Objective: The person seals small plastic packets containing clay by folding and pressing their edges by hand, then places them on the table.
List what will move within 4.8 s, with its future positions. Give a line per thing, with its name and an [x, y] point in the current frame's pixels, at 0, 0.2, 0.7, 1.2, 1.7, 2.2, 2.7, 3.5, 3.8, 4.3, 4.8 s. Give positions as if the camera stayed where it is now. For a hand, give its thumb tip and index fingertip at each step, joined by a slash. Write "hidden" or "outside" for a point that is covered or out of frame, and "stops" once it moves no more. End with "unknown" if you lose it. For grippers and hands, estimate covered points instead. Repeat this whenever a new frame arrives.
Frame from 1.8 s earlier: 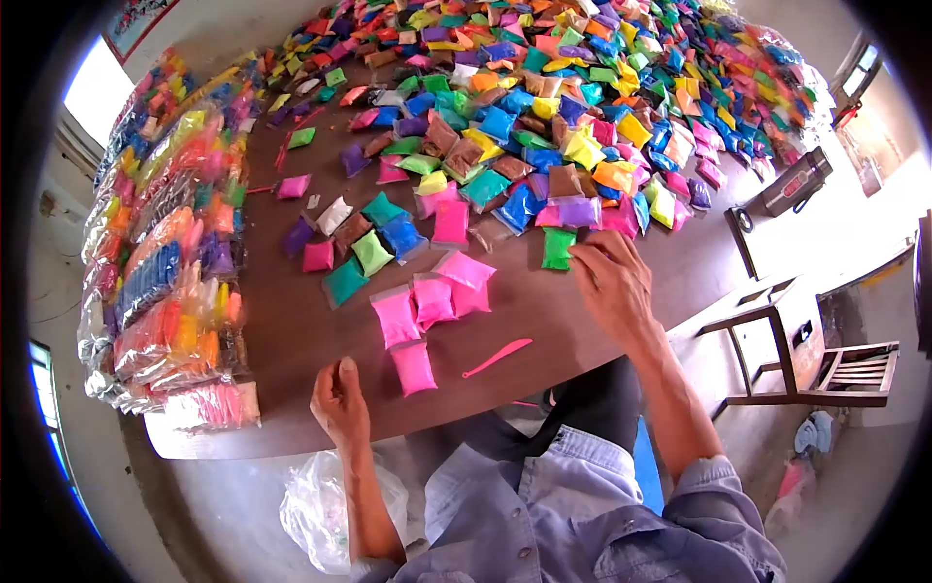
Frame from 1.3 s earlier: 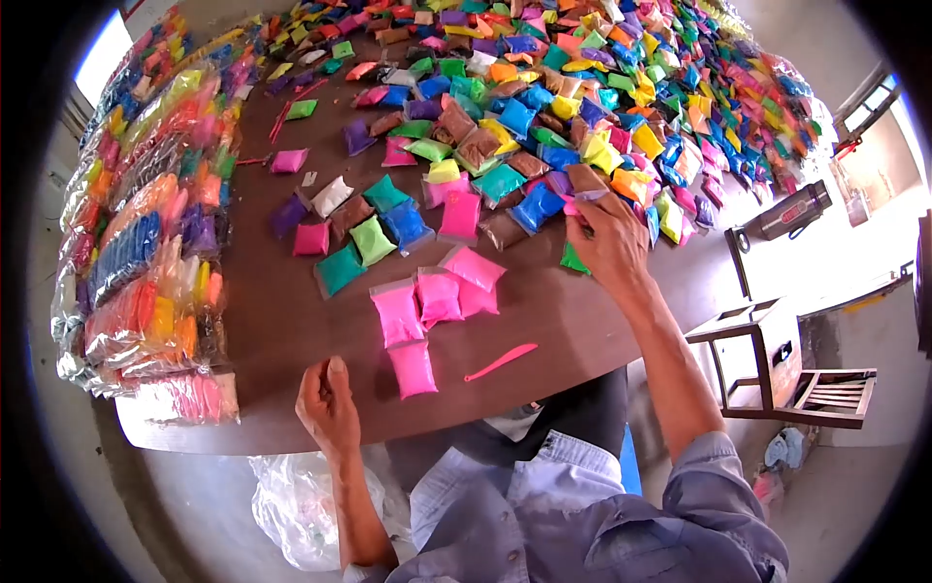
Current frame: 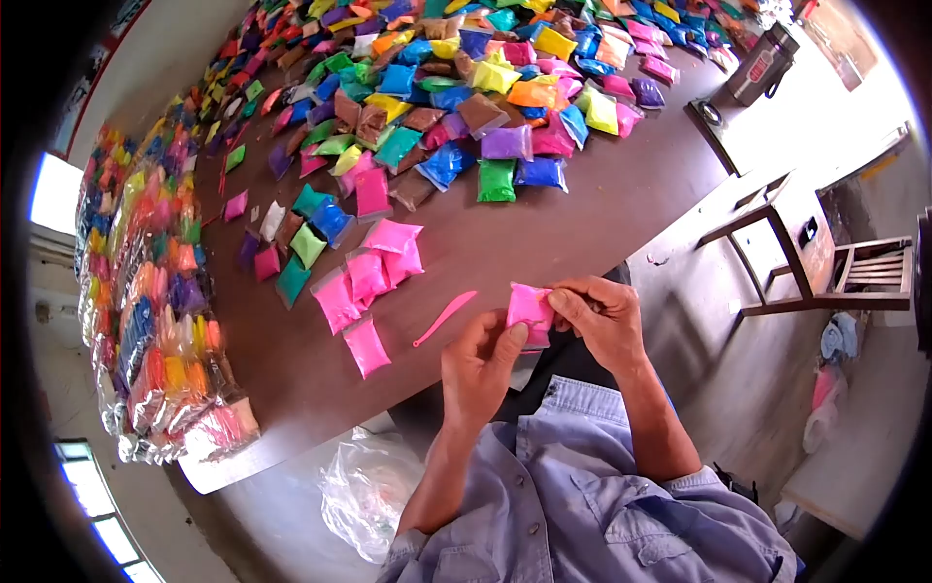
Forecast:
pink clay packet: [530, 313] [521, 304] [560, 291] [576, 291] [576, 284] [584, 285] [587, 274] [590, 265] [589, 265] [589, 265] [588, 272]
pink plastic sculpting knife: [444, 316] [444, 316] [444, 316] [508, 306] [572, 294] [567, 290] [561, 286] [565, 281] [566, 279] [572, 285] [573, 285]
left hand: [522, 327]/[518, 316] [515, 320]/[515, 314] [463, 317]/[449, 303] [518, 310]/[516, 301] [566, 302]/[570, 295] [552, 276]/[555, 268] [560, 293]/[567, 284] [565, 293]/[569, 288] [564, 290]/[568, 285] [562, 296]/[567, 293] [562, 273]/[563, 268]
right hand: [553, 294]/[547, 292] [592, 272]/[579, 290] [572, 301]/[567, 307] [588, 301]/[578, 299] [587, 301]/[577, 304] [596, 295]/[586, 305] [596, 295]/[590, 300] stops

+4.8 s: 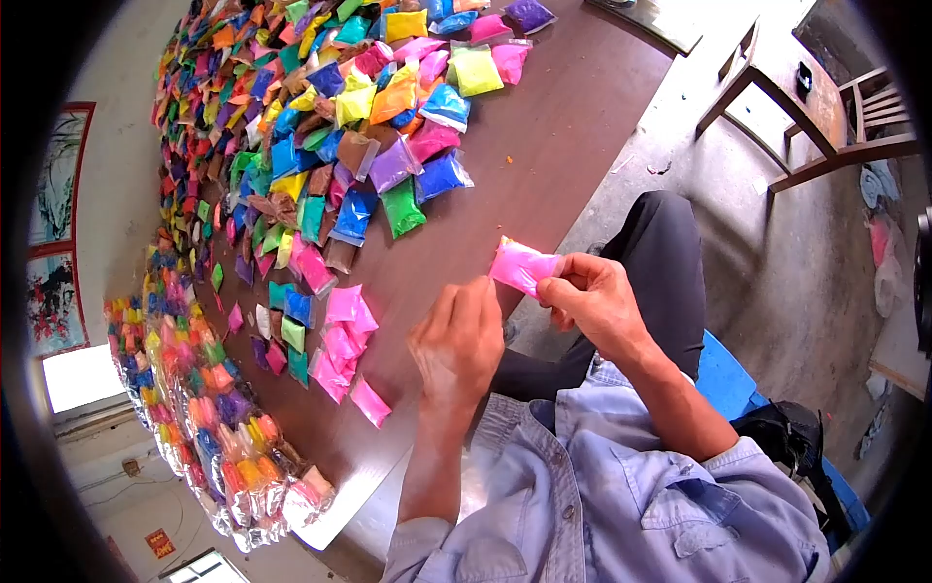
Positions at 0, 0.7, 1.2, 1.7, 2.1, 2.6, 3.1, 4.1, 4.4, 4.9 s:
left hand: [486, 288]/[483, 284] [503, 298]/[501, 291] [490, 303]/[495, 284] [503, 319]/[507, 305] [501, 318]/[508, 302] [501, 308]/[504, 292] [501, 310]/[507, 294] [506, 312]/[510, 294] [507, 301]/[511, 282] [508, 300]/[512, 290]
right hand: [542, 284]/[543, 289] [540, 283]/[539, 284] [539, 283]/[542, 291] [537, 280]/[539, 291] [538, 280]/[540, 290] [538, 277]/[543, 291] [536, 279]/[543, 293] [521, 292]/[533, 291] [531, 291]/[541, 296] [536, 289]/[546, 297]

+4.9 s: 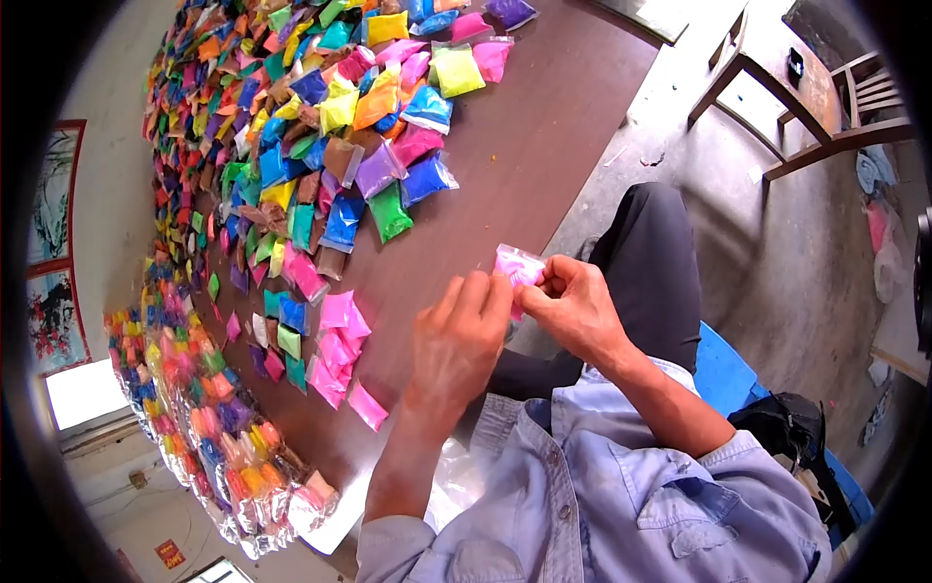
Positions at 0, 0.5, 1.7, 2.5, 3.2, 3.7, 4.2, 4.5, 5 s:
pink clay packet: [518, 271] [517, 271] [518, 273] [498, 282] [498, 284] [496, 284] [500, 290] [497, 294] [492, 315]
left hand: [496, 302]/[499, 292] [495, 308]/[496, 299] [491, 294]/[492, 280] [486, 313]/[485, 316] [487, 312]/[482, 317] [484, 310]/[478, 316] [466, 296]/[463, 303] [482, 307]/[479, 305] [464, 308]/[462, 311]
right hand: [525, 289]/[536, 297] [522, 288]/[535, 296] [518, 284]/[536, 297] [515, 286]/[514, 309] [518, 292]/[508, 306] [517, 290]/[508, 306] [519, 303]/[514, 310] [514, 297]/[521, 298] [505, 312]/[512, 315]

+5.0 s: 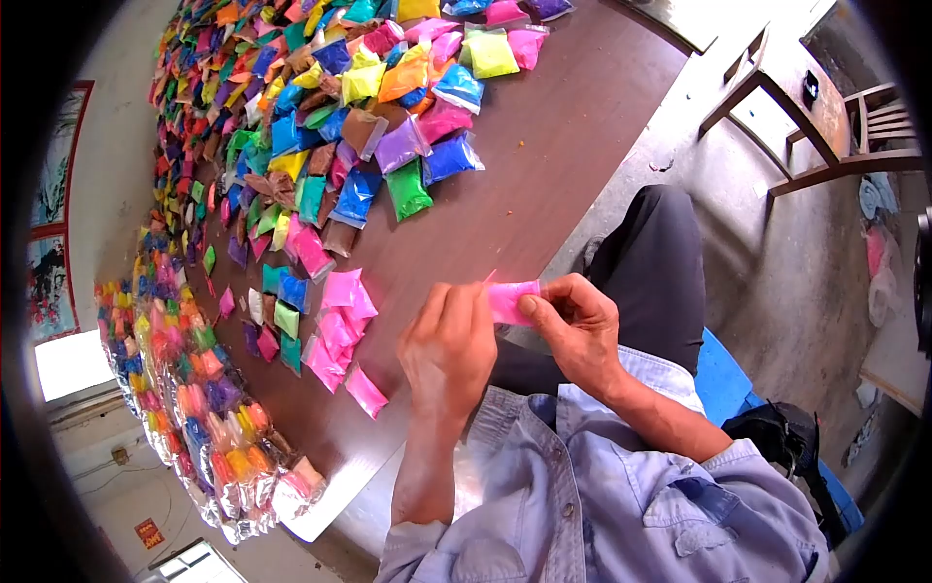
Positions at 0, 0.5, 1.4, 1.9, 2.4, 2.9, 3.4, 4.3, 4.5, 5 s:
pink clay packet: [511, 302] [514, 280] [513, 284] [515, 284] [535, 278] stops
pink plastic sculpting knife: [488, 278] [483, 273] [474, 264] [483, 266] [490, 267] [512, 286] hidden hidden hidden hidden
left hand: [484, 292]/[483, 295] [502, 300]/[501, 299] [471, 279]/[468, 278] [482, 288]/[480, 287] [479, 284]/[472, 280] [509, 294]/[503, 289] [504, 288]/[499, 284] [501, 296]/[505, 288] [496, 294]/[503, 279] [494, 311]/[502, 290]
right hand: [525, 300]/[531, 303] [529, 296]/[542, 292] [530, 298]/[542, 297] [530, 300]/[540, 297] [549, 287]/[559, 288] [539, 272]/[548, 273] stops

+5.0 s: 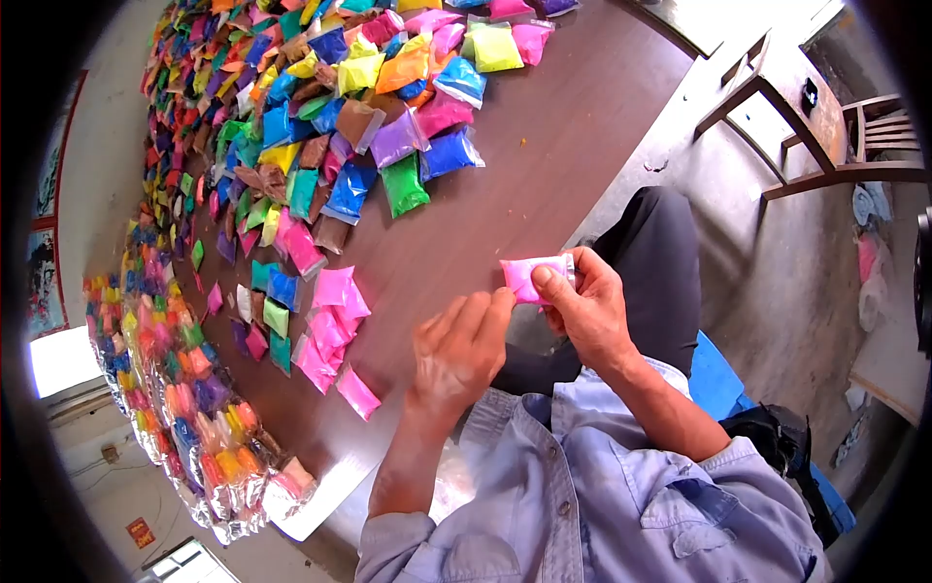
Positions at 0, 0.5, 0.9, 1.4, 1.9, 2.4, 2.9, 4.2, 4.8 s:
pink plastic sculpting knife: hidden [516, 284] [515, 283] [511, 277] [505, 272] [503, 262] [497, 265] hidden [495, 272]
left hand: [493, 313]/[503, 292] [493, 314]/[505, 287] [495, 311]/[503, 289] [499, 293]/[497, 288] [498, 286]/[491, 285] [497, 277]/[491, 277] [493, 281]/[488, 281] [493, 286]/[487, 288] [493, 285]/[487, 289]

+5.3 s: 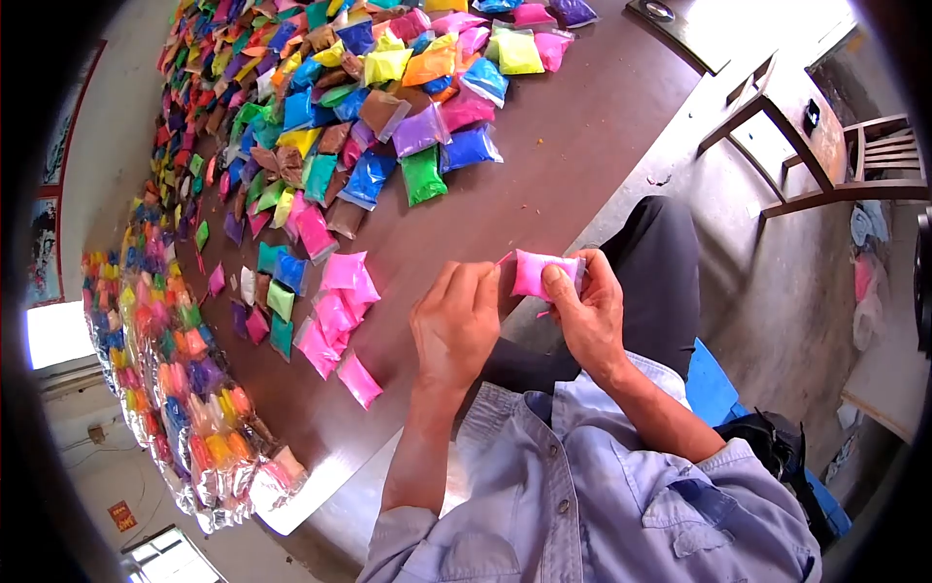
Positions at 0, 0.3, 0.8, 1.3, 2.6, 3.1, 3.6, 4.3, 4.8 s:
pink clay packet: [546, 275] [544, 292] [543, 303] stops
pink plastic sculpting knife: [502, 261] [507, 263] [514, 268] [521, 272] hidden hidden hidden hidden hidden
left hand: [493, 273]/[487, 273] [503, 295]/[499, 293] [510, 310]/[509, 302] [510, 295]/[511, 290] [508, 308]/[508, 306] [507, 314]/[509, 310] [504, 314]/[504, 315] [506, 317]/[507, 316] [506, 308]/[507, 307]
right hand: [547, 269]/[560, 273] [542, 281]/[560, 278] [525, 297]/[529, 299] [525, 299]/[529, 300] [525, 294]/[529, 299] [529, 290]/[531, 299] stops

